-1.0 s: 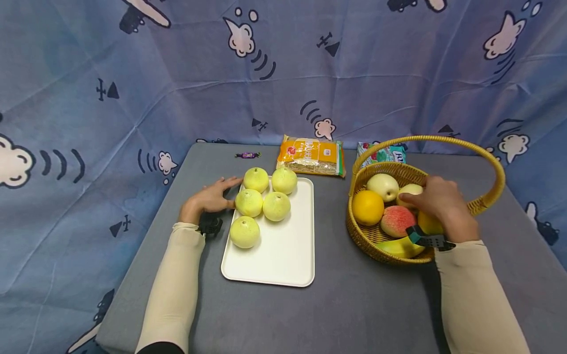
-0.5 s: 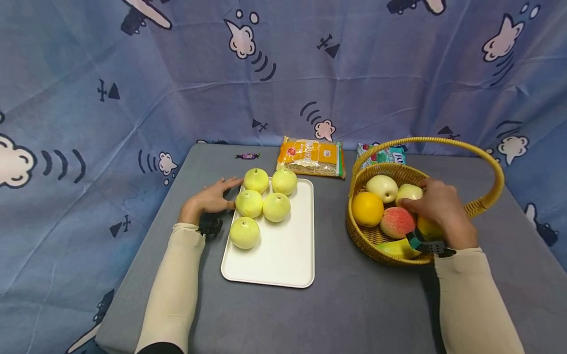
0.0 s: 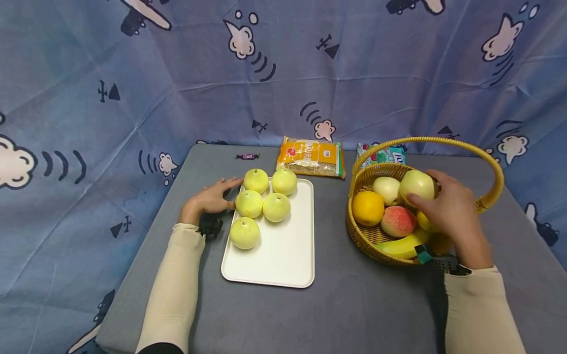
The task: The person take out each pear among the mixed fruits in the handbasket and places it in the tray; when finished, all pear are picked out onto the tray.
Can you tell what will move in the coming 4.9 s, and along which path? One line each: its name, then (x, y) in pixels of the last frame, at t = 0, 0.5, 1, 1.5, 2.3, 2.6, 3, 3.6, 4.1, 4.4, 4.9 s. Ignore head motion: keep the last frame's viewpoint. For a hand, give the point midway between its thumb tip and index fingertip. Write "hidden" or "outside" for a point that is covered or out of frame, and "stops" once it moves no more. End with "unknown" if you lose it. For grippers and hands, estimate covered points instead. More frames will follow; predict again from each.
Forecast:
pale yellow-green pear: (416, 188) (409, 201) (363, 213) (322, 219) (282, 237) (274, 236) stops
right hand: (426, 183) (418, 199) (372, 211) (330, 217) (291, 237) (284, 237) (284, 235) (315, 228) (391, 197) (401, 184) (396, 185)

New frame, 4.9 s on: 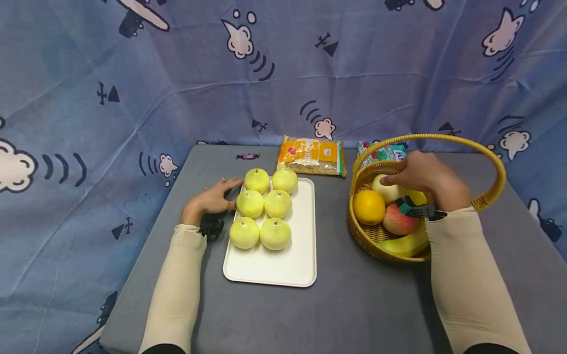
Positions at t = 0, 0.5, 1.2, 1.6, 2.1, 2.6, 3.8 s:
pale yellow-green pear: (386, 188) (385, 187) (390, 182) (390, 192) (358, 226) (316, 237) (257, 267)
right hand: (397, 183) (391, 191) (394, 177) (394, 189) (367, 223) (326, 234) (265, 265)

